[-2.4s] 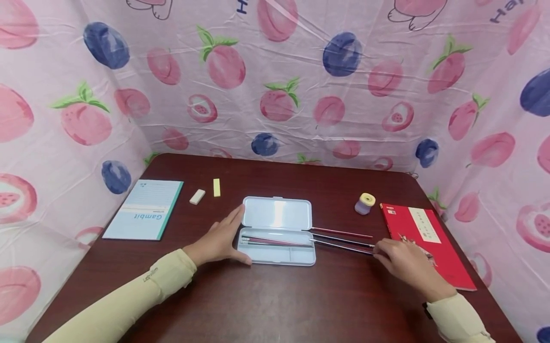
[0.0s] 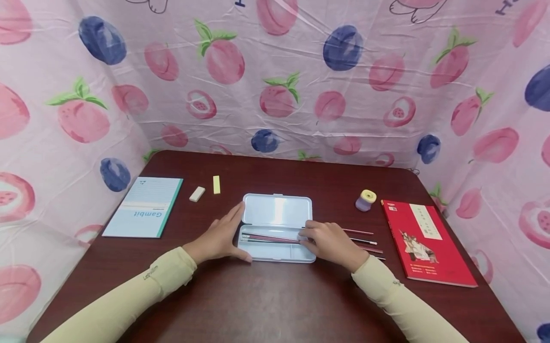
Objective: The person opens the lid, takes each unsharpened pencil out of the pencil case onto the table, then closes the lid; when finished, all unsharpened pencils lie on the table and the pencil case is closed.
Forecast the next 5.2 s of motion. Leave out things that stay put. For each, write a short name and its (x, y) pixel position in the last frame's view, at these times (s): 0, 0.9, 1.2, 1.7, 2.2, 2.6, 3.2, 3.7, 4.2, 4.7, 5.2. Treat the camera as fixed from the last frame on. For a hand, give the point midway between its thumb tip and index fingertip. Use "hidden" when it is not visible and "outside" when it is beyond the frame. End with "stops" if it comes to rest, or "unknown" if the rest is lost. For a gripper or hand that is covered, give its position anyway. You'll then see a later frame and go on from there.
pink pencil: (277, 238) (277, 237) (277, 237) (278, 237) (285, 234) (299, 234) (320, 234) (332, 235) (341, 232) (344, 223) (343, 222)
right hand: (305, 241) (303, 242) (303, 241) (303, 241) (310, 237) (328, 239) (349, 242) (358, 242) (370, 242) (371, 232) (363, 226)

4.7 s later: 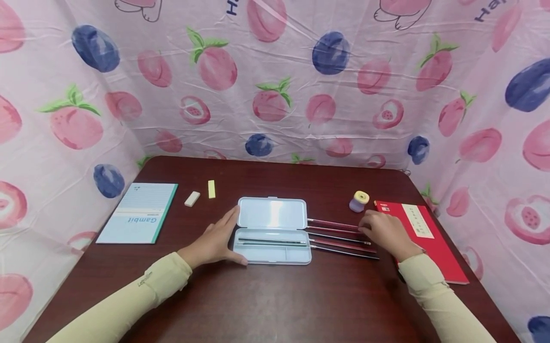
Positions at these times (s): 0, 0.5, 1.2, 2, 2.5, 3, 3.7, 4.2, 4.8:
dark green pencil: (272, 241) (272, 241) (272, 241) (272, 241) (272, 241) (272, 240) (272, 240) (274, 236) (295, 238)
right hand: (364, 232) (357, 226) (346, 223) (295, 243) (292, 244) (293, 242) (295, 241) (296, 241) (318, 244)

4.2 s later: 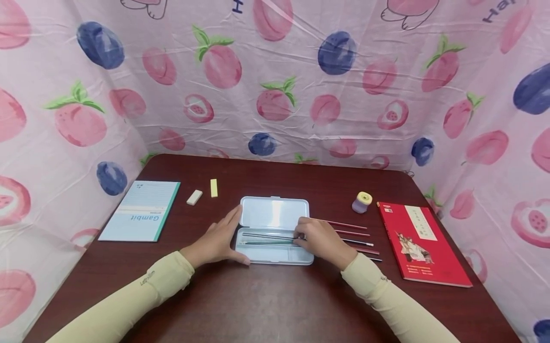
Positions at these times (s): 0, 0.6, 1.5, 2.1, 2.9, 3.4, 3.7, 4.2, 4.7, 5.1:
dark green pencil: (277, 236) (298, 238) (327, 247) (342, 256) (350, 262) stops
right hand: (299, 241) (321, 244) (351, 257) (365, 266) (372, 271) (361, 260) (336, 242) (306, 240) (303, 243) (301, 244)

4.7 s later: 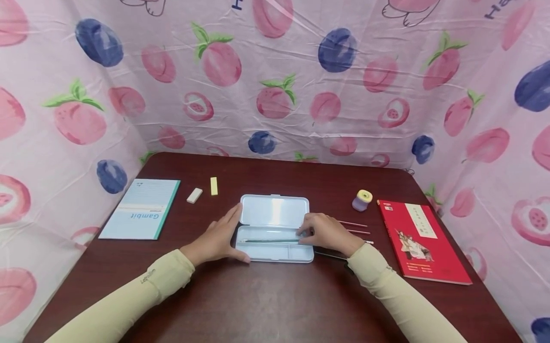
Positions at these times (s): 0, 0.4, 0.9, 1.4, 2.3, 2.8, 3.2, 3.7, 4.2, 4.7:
light teal pencil: (278, 240) (278, 238) (277, 238) (277, 237) (290, 235) (310, 233) (326, 233) (340, 226) (340, 219) (339, 218)
right hand: (303, 241) (301, 242) (301, 241) (301, 240) (316, 238) (336, 239) (349, 239) (369, 234) (367, 227) (360, 225)

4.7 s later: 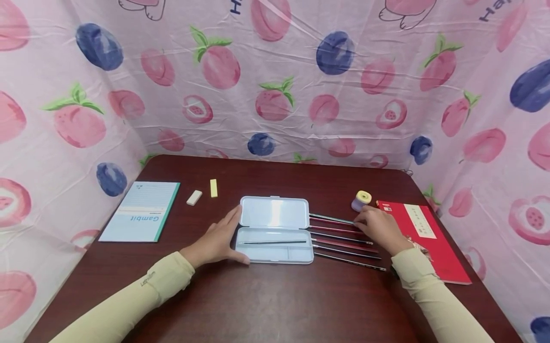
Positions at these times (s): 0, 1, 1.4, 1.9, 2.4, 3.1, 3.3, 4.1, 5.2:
gray pencil: (276, 242) (276, 242) (276, 242) (276, 242) (274, 239) (271, 240) (271, 240) (279, 236) (314, 247)
right hand: (359, 226) (352, 221) (312, 233) (289, 245) (287, 243) (291, 240) (291, 240) (301, 237) (339, 252)

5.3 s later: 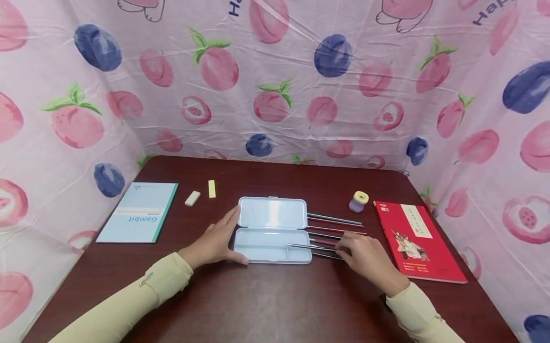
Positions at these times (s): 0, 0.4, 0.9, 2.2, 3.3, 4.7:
light blue pencil case: (272, 230) (272, 230) (272, 230) (272, 230) (273, 229) (273, 243)
gray pencil: (317, 249) (330, 256) (342, 262) (343, 266) stops
right hand: (341, 253) (354, 261) (362, 269) (353, 251) (297, 199) (295, 244)

